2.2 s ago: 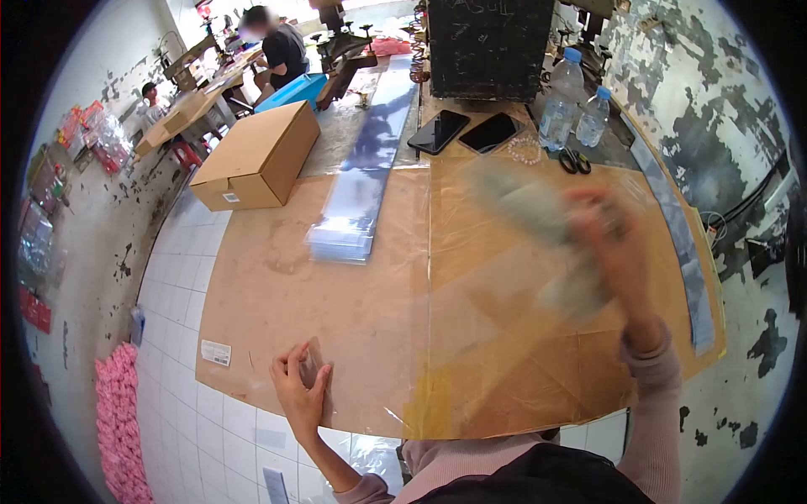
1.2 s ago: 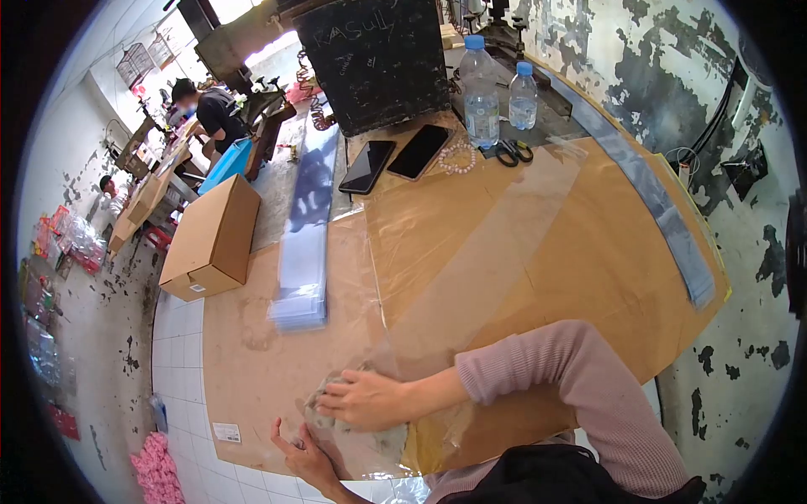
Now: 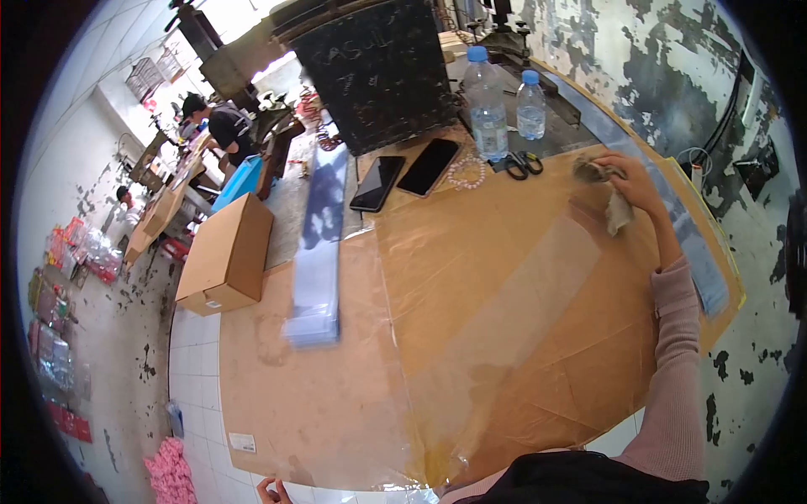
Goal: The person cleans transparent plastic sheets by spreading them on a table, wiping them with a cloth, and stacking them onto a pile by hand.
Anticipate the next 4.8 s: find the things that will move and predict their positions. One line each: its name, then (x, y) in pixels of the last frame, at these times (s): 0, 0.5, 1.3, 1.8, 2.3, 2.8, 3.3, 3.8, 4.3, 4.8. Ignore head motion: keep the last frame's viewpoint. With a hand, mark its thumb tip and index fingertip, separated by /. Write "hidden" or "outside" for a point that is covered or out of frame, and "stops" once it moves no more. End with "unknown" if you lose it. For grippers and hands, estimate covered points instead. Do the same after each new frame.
grey-beige wiping cloth: (608, 192) (630, 200) stops
long transparent plastic sheet: (485, 346) (421, 390) (298, 309) (308, 239) (303, 233) (304, 225) (304, 225) (299, 243) (262, 315) (301, 305)
left hand: (277, 481)/(272, 482) outside (283, 403)/(281, 404) (276, 322)/(271, 320) (319, 325)/(303, 305) (338, 334)/(319, 309) (342, 337)/(320, 309) (326, 340)/(318, 329) (258, 434)/(256, 435) (306, 462)/(305, 461)
right hand: (608, 179)/(597, 163) (561, 248)/(554, 219) (302, 287)/(298, 251) (323, 220)/(335, 208) (319, 242)/(325, 224) (352, 289)/(341, 273) (527, 223)/(524, 208) (497, 231)/(492, 212) (395, 282)/(382, 267) (322, 234)/(322, 221)

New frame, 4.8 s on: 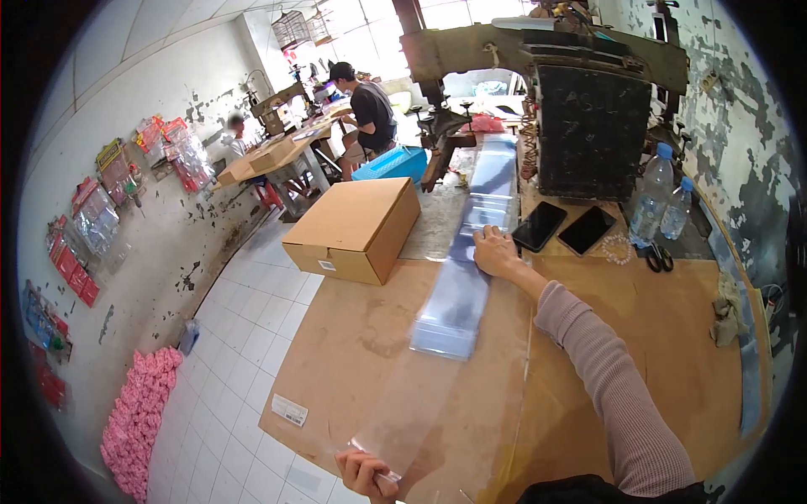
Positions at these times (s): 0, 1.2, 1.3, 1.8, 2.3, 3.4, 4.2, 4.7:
long transparent plastic sheet: (451, 309) (452, 302) (450, 301) (452, 298) (480, 255) (471, 248) hidden hidden
left hand: (386, 465)/(382, 463) (389, 463)/(385, 465) (391, 463)/(386, 465) (385, 455)/(390, 446) (445, 347)/(453, 337) (454, 342)/(457, 331) (459, 341)/(457, 328) (469, 368)/(483, 365)
right hand: (478, 250)/(479, 237) (493, 209)/(481, 208) (492, 163)/(482, 149) (477, 244)/(483, 232) (546, 339)/(536, 312) (467, 248)/(479, 228) (762, 378)/(768, 366) unknown

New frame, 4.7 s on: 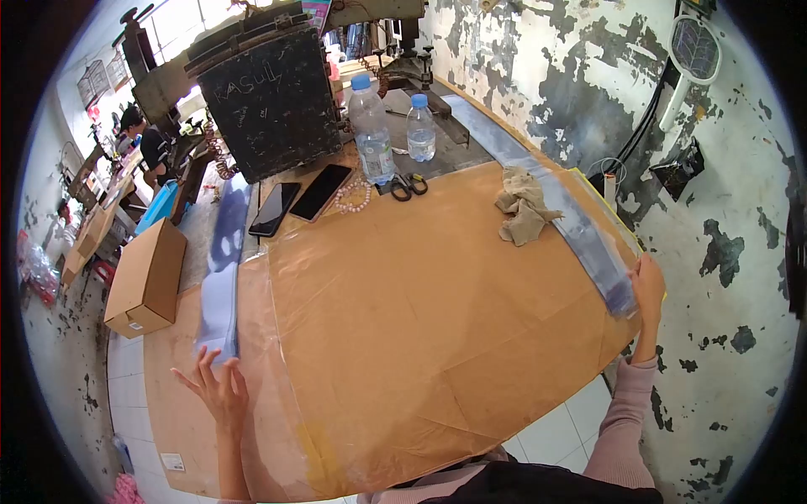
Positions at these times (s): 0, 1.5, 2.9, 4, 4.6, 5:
grey-beige wiping cloth: (522, 207) (515, 214) (301, 427) (423, 255) (326, 361) (311, 324)
long transparent plastic sheet: (567, 212) (367, 354) (390, 335) (394, 326) (399, 296) (388, 303)
left hand: (226, 369)/(231, 364) outside (343, 455)/(308, 434) (305, 450)/(262, 441) (300, 441)/(264, 430) (272, 448)/(249, 439)
right hand: (633, 268)/(641, 266) (509, 177)/(515, 168) (346, 447)/(322, 423) (443, 235)/(423, 221) (344, 439)/(316, 408) (355, 360)/(335, 342)

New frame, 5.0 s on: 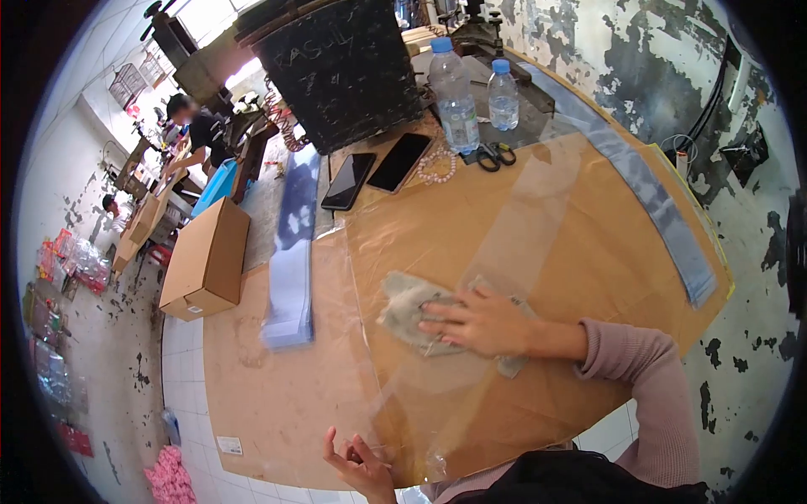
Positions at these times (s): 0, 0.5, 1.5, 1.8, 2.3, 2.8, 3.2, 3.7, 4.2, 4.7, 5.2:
grey-beige wiping cloth: (429, 315) (480, 241) (622, 199) (622, 199) (593, 190) (466, 374) (365, 472) (378, 439) (405, 346) (499, 210) (546, 204)
long transparent plastic sheet: (492, 283) (466, 333) (468, 345) (448, 366) (474, 329) (461, 344) (442, 349) (424, 364) (462, 316) (468, 314) (499, 297)
left hand: (349, 438)/(324, 430) (287, 483)/(281, 482) (272, 487)/(258, 487) outside/(234, 500) (364, 458)/(362, 457) (370, 451)/(367, 453) (368, 454)/(363, 455) (364, 457)/(360, 459) (366, 452)/(368, 459) (355, 446)/(346, 446) (383, 437)/(330, 428)
right hand: (448, 344)/(427, 325) (510, 250)/(495, 236) (573, 190)/(555, 173) (577, 199)/(560, 197) (611, 172)/(618, 147) (619, 164)/(600, 147) (359, 449)/(367, 440) (379, 474)/(347, 441) (430, 352)/(404, 324) (515, 214)/(507, 189) (513, 230)/(509, 201)

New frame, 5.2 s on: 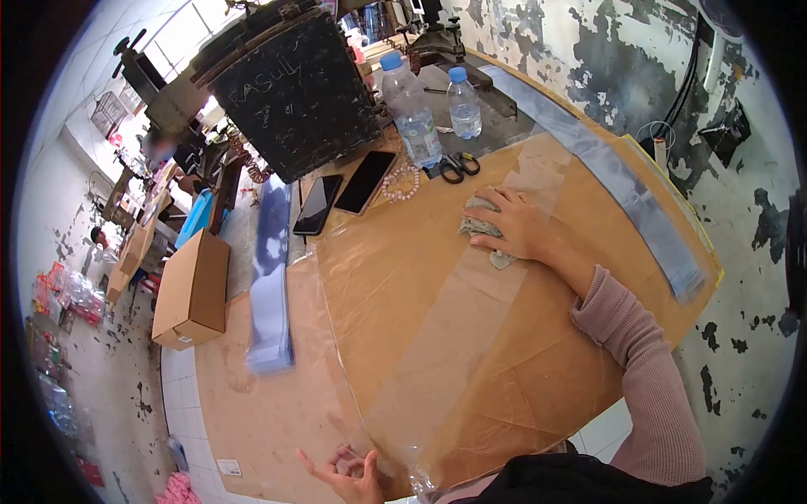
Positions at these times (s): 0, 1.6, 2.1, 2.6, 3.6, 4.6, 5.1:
grey-beige wiping cloth: (485, 224) hidden (548, 186) stops
long transparent plastic sheet: (460, 315) hidden hidden (263, 426) (246, 326) (242, 290) (246, 278)

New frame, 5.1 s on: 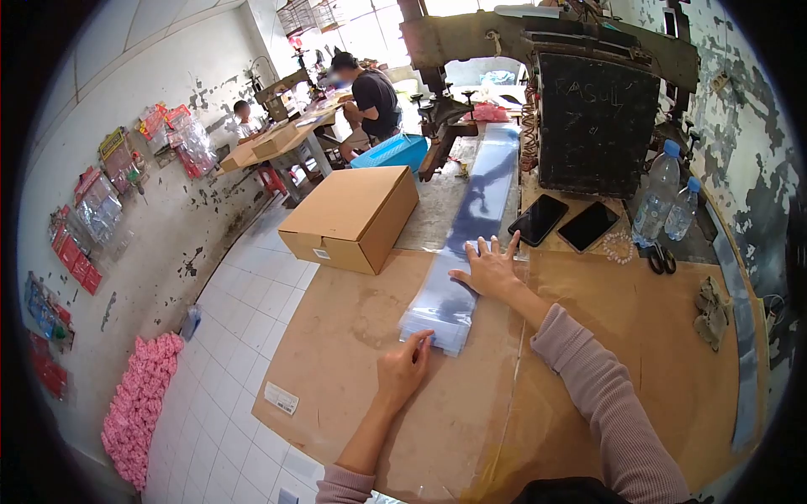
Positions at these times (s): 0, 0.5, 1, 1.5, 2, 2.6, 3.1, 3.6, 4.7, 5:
grey-beige wiping cloth: (711, 312) (711, 312) (711, 312) (711, 312) (711, 312) (629, 385) (583, 424) (629, 405) (706, 327) (716, 323)
long transparent plastic sheet: (469, 246) (508, 249) hidden hidden hidden hidden hidden hidden hidden hidden
long transparent plastic sheet: hidden hidden (744, 318) (741, 373) (651, 406) (628, 406) (639, 408) (604, 418) (578, 412) (565, 404)
left hand: (427, 342)/(428, 333) (406, 332)/(410, 333) (407, 339)/(409, 336) (508, 417)/(515, 404) (553, 440)/(555, 412) (526, 442)/(512, 396) (507, 451)/(502, 432) (472, 472)/(457, 438) (305, 455)/(298, 449) (297, 440)/(288, 433)
right hand: (453, 273)/(471, 244) (599, 341)/(598, 309) unknown

